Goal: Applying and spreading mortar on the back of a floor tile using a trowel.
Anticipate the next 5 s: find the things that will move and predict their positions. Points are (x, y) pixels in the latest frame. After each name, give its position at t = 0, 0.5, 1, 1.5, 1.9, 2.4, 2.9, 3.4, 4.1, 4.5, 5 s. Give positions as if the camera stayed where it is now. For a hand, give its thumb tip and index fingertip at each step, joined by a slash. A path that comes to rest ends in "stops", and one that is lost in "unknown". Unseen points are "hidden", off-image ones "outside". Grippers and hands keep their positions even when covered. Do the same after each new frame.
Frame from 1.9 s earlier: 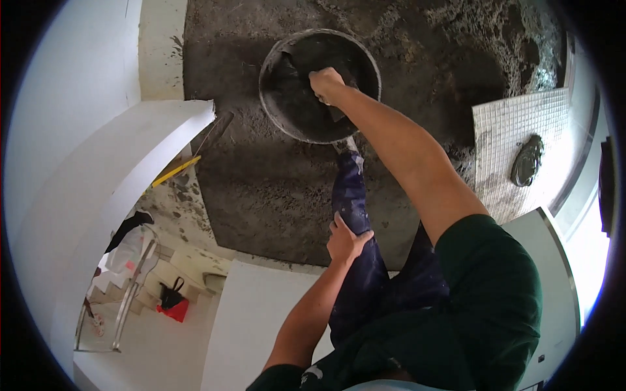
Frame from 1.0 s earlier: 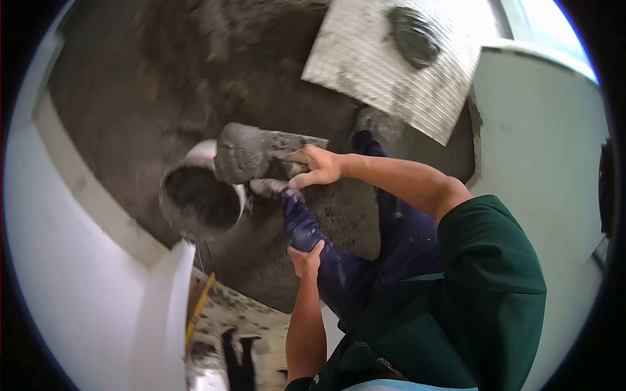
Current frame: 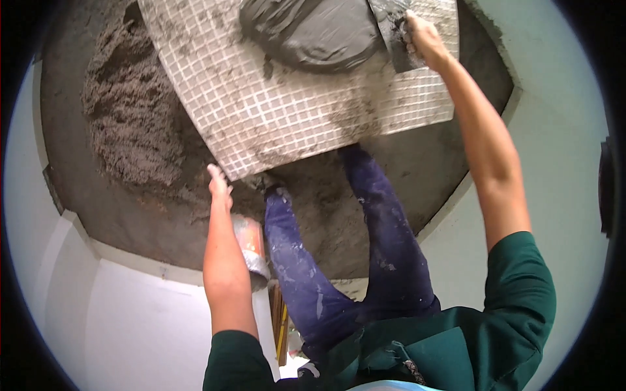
rectangular steel trowel: (396, 29) (292, 154) (417, 94) (282, 26) (425, 27) (389, 13) outside outside (269, 39) (280, 138) outside
left hand: (206, 165)/(218, 167) (215, 159)/(229, 158) (216, 162)/(225, 161) (207, 169)/(219, 170) (200, 172)/(211, 173) (188, 178)/(205, 168) (220, 173)/(229, 173) (206, 178)/(216, 177) (212, 177)/(225, 174) (214, 174)/(230, 168) (218, 174)/(232, 168)
right hand: (397, 16)/(391, 28) (281, 169)/(290, 164) (420, 89)/(414, 96) (279, 47)/(293, 37) (388, 24)/(392, 34) (408, 19)/(393, 20) outside outside (279, 43)/(298, 47) (290, 155)/(301, 141) outside

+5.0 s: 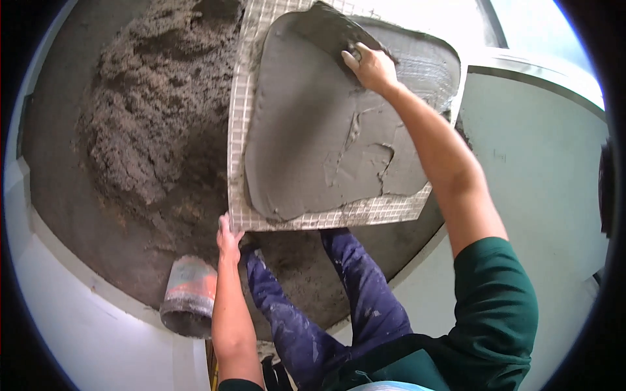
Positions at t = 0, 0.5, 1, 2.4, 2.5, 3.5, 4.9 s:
rectangular steel trowel: (344, 39) (306, 26) outside (411, 131) (415, 162) (274, 222) (394, 211)
right hand: (343, 58)/(357, 59) (318, 16)/(311, 31) outside/(336, 9) (417, 128)/(406, 133) (420, 160)/(409, 166) (276, 233)/(280, 232) (395, 215)/(382, 215)

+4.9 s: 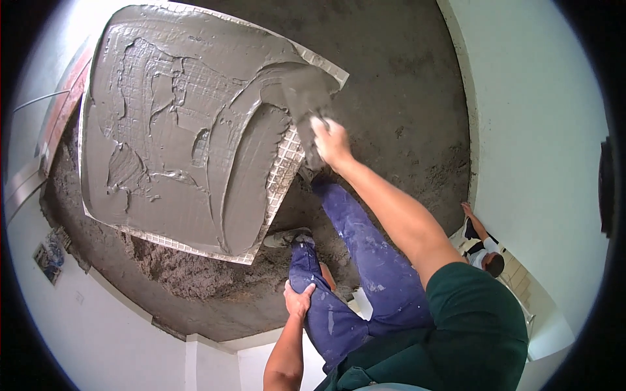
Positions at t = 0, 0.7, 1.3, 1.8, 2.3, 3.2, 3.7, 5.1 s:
rectangular steel trowel: (311, 113) (335, 98) (358, 125) (290, 127) (294, 161) (319, 295) (318, 304) (239, 193)
left hand: (313, 286)/(288, 280) (316, 285)/(290, 280) (316, 282)/(289, 274) (321, 283)/(293, 280) (338, 284)/(311, 284) (372, 277)/(361, 275) (367, 274)/(360, 269) (377, 270)/(362, 272)
right hand: (312, 120)/(312, 129) (341, 93)/(336, 105) (362, 131)/(367, 132) (297, 123)/(302, 117) (307, 173)/(317, 163) (326, 295)/(325, 290) (324, 304)/(319, 299) (249, 197)/(258, 188)

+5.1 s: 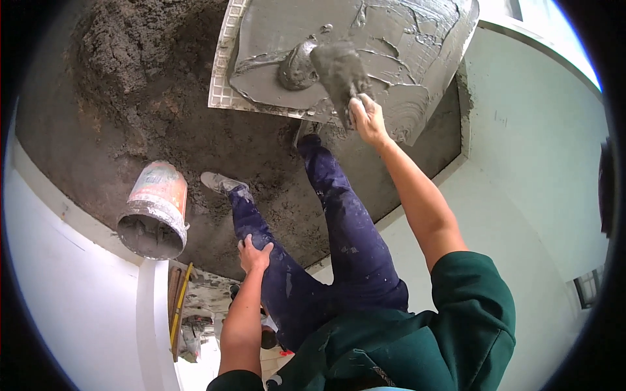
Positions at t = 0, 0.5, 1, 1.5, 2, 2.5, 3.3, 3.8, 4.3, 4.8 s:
rectangular steel trowel: (345, 84) (256, 114) (262, 126) (264, 110) (354, 123) (339, 98) outside outside outside outside
left hand: (271, 245)/(248, 235) (273, 245)/(251, 234) (257, 250)/(234, 238) (246, 247)/(225, 232) (242, 243)/(221, 225) (256, 244)/(234, 228) (290, 242)/(266, 234) (316, 205)/(288, 184) (283, 200)/(264, 178) (282, 192)/(263, 172)
right hand: (352, 98)/(354, 103) (265, 118)/(269, 130) (267, 144)/(275, 142) (256, 132)/(266, 128) (354, 127)/(351, 134) (344, 98)/(338, 108) outside outside outside outside

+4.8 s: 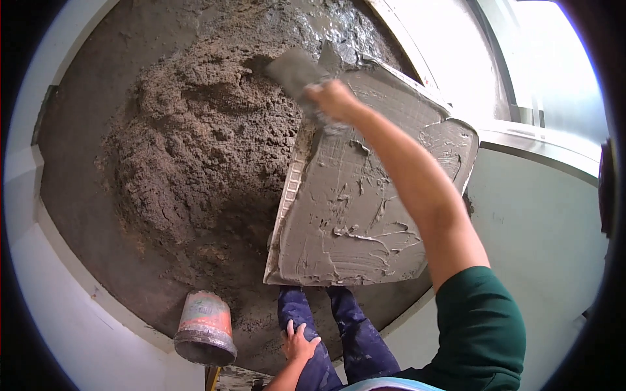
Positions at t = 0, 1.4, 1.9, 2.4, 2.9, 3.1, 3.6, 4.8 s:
rectangular steel trowel: (306, 88) (359, 156) (242, 223) (246, 259) (359, 184) (423, 153) (378, 147) (432, 105)
right hand: (307, 90)/(314, 100) (362, 170)/(370, 167) (240, 235)/(255, 233) (243, 270)/(254, 266) (361, 199)/(367, 193) (426, 149)/(424, 153) (379, 160)/(382, 159) (445, 92)/(438, 104)

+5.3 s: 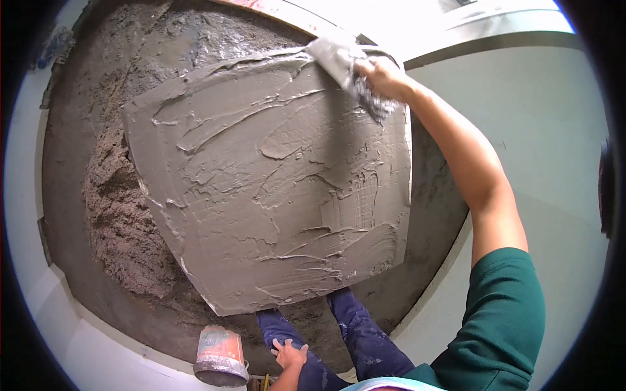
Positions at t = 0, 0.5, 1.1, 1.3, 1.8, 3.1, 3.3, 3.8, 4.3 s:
rectangular steel trowel: (350, 78) (389, 74) (419, 97) (403, 127) (367, 155) (414, 237) (415, 252) (363, 286) (307, 301)
left hand: (307, 348)/(290, 342) (308, 347)/(292, 340) (307, 346)/(290, 339) (304, 348)/(287, 341) (304, 347)/(288, 339) (304, 350)/(287, 340) (312, 352)/(295, 341) (310, 362)/(297, 350) (326, 370)/(313, 360)
right hand: (355, 64)/(360, 68) (390, 57)/(391, 69) (431, 83)/(423, 93) (415, 118)/(410, 129) (374, 164)/(369, 164) (421, 237)/(414, 243) (416, 257)/(410, 264) (365, 295)/(370, 290) (310, 310)/(318, 303)

